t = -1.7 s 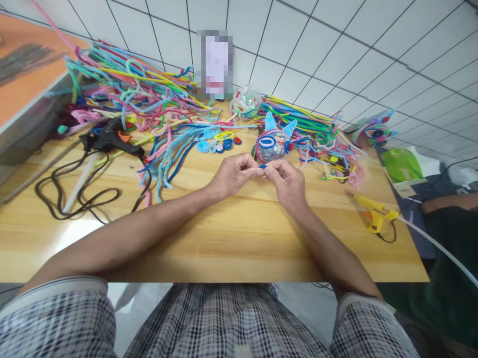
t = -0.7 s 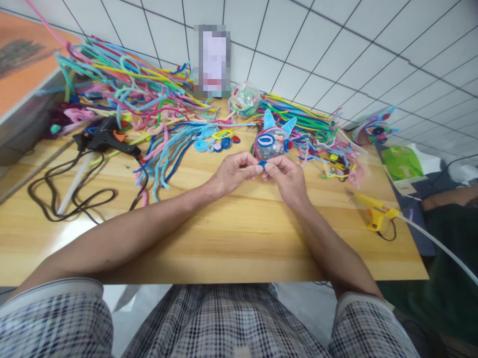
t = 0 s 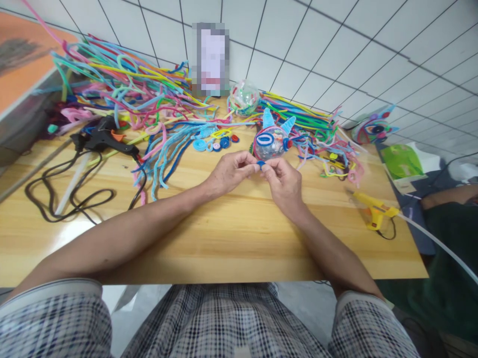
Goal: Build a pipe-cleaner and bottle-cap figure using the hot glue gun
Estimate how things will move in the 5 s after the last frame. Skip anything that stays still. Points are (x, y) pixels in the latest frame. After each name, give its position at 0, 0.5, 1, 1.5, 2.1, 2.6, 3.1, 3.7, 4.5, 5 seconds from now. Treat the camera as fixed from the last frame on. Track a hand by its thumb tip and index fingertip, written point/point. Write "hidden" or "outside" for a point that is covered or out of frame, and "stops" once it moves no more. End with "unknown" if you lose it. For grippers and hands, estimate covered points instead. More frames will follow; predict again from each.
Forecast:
left hand: (260, 168)/(254, 171) (260, 165)/(255, 166) (265, 166)/(254, 166) (260, 165)/(257, 168) (265, 161)/(256, 165) (268, 167)/(257, 170) (266, 162)/(259, 166) (266, 164)/(259, 167) (266, 165)/(260, 167) (271, 165)/(264, 170)

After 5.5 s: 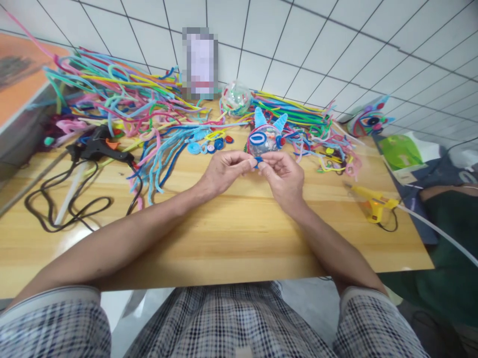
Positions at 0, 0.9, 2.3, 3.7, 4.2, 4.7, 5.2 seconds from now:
small blue pipe-cleaner coil: (258, 161) (257, 163) (255, 166) (252, 168) (250, 171) (254, 165) (253, 166)
left hand: (262, 162)/(254, 169) (261, 164)/(255, 170) (256, 166)/(251, 173) (251, 165)/(249, 174) (246, 168)/(247, 178) (252, 167)/(252, 169) (251, 167)/(252, 173)
right hand: (258, 162)/(260, 158) (258, 163)/(259, 162) (258, 166)/(256, 164) (256, 167)/(253, 168) (253, 171)/(251, 175) (257, 165)/(256, 166) (256, 165)/(255, 167)

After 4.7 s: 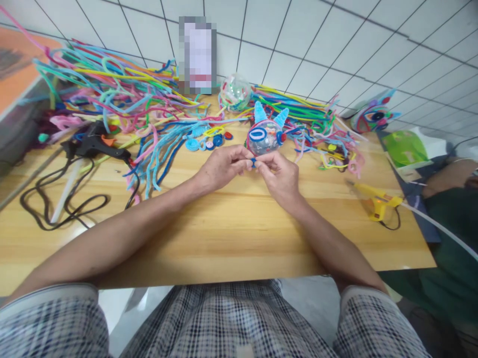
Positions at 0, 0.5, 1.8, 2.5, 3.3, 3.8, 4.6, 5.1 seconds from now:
small blue pipe-cleaner coil: (253, 162) (252, 163) (251, 163) (253, 171) (256, 173) (264, 181) (261, 189) (264, 190)
yellow hot glue gun: (379, 199) (379, 199) (379, 199) (383, 202) (329, 166) (306, 174) (311, 177) (307, 180)
left hand: (252, 164)/(251, 166) (251, 164)/(251, 170) (254, 162)/(248, 167) (256, 171)/(249, 174) (258, 174)/(252, 179) (262, 181)/(259, 189) (260, 188)/(258, 191) (253, 190)/(264, 191)
right hand: (257, 162)/(255, 163) (256, 162)/(254, 164) (262, 158)/(263, 155) (381, 211)/(396, 213) (308, 172)/(317, 178) (292, 180)/(299, 183) (296, 182)/(301, 184) (291, 187)/(297, 181)

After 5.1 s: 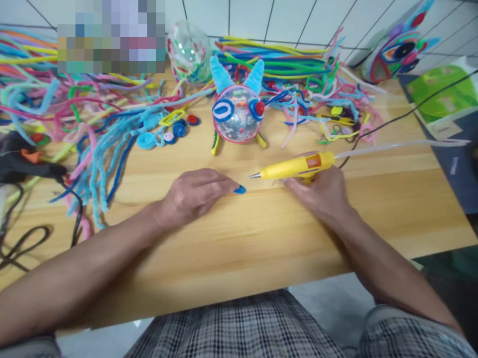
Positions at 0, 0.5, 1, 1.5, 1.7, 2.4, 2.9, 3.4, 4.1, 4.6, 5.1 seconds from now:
yellow hot glue gun: (297, 168) (298, 177) (301, 178) stops
left hand: (225, 192)/(240, 191) (229, 199)/(246, 197) (231, 195)/(247, 195) (231, 193)/(243, 194) (235, 192)/(244, 190) (238, 189)/(240, 190) (239, 189)/(239, 191) (238, 188)/(240, 191) (241, 188)/(241, 191) stops
right hand: (282, 175)/(290, 166) (284, 185)/(282, 173) (284, 185)/(286, 174) (286, 184)/(287, 173) (287, 182)/(290, 170) (287, 180)/(289, 171) stops

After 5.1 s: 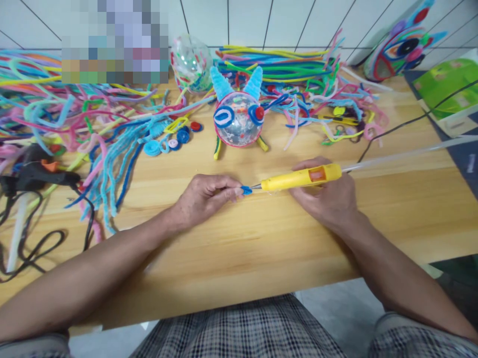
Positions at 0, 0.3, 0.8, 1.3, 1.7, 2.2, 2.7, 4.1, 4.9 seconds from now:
yellow hot glue gun: (302, 178) (298, 179) (298, 174) (291, 174) stops

